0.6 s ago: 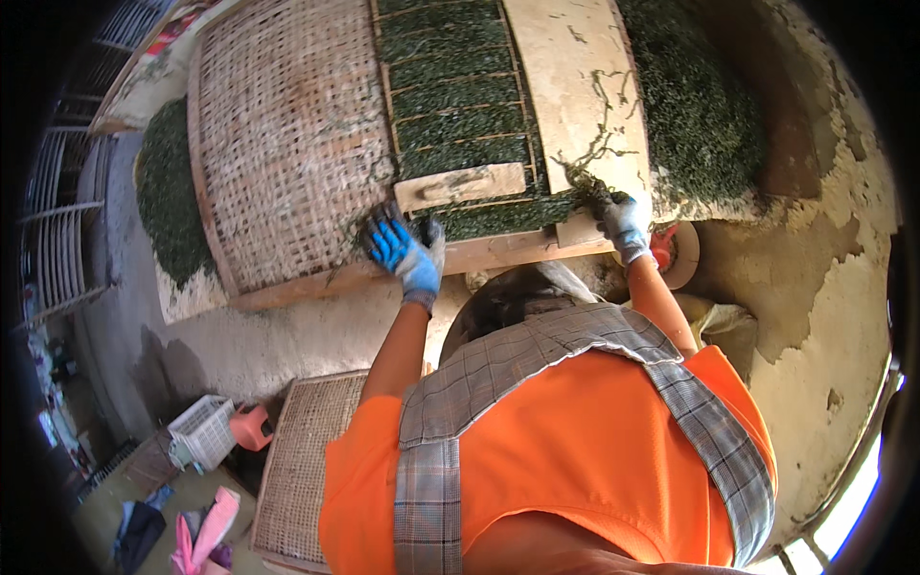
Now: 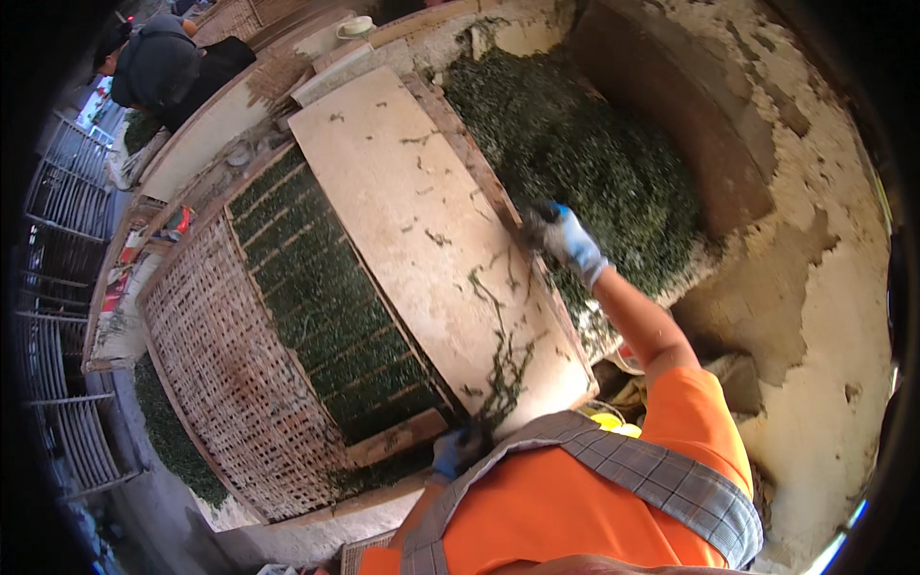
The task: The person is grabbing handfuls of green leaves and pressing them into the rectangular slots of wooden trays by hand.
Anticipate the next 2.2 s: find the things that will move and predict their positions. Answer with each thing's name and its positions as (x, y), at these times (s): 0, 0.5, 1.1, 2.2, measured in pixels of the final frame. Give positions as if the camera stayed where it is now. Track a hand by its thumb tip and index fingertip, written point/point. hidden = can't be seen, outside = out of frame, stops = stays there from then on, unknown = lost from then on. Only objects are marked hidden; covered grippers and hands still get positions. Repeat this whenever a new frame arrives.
left hand: (481, 433)/(474, 435) (489, 441)/(480, 436) (487, 425)/(478, 425) (407, 461)/(396, 452)
right hand: (523, 213)/(520, 213) (503, 123)/(498, 119) (506, 137)/(498, 140) (452, 440)/(432, 430)

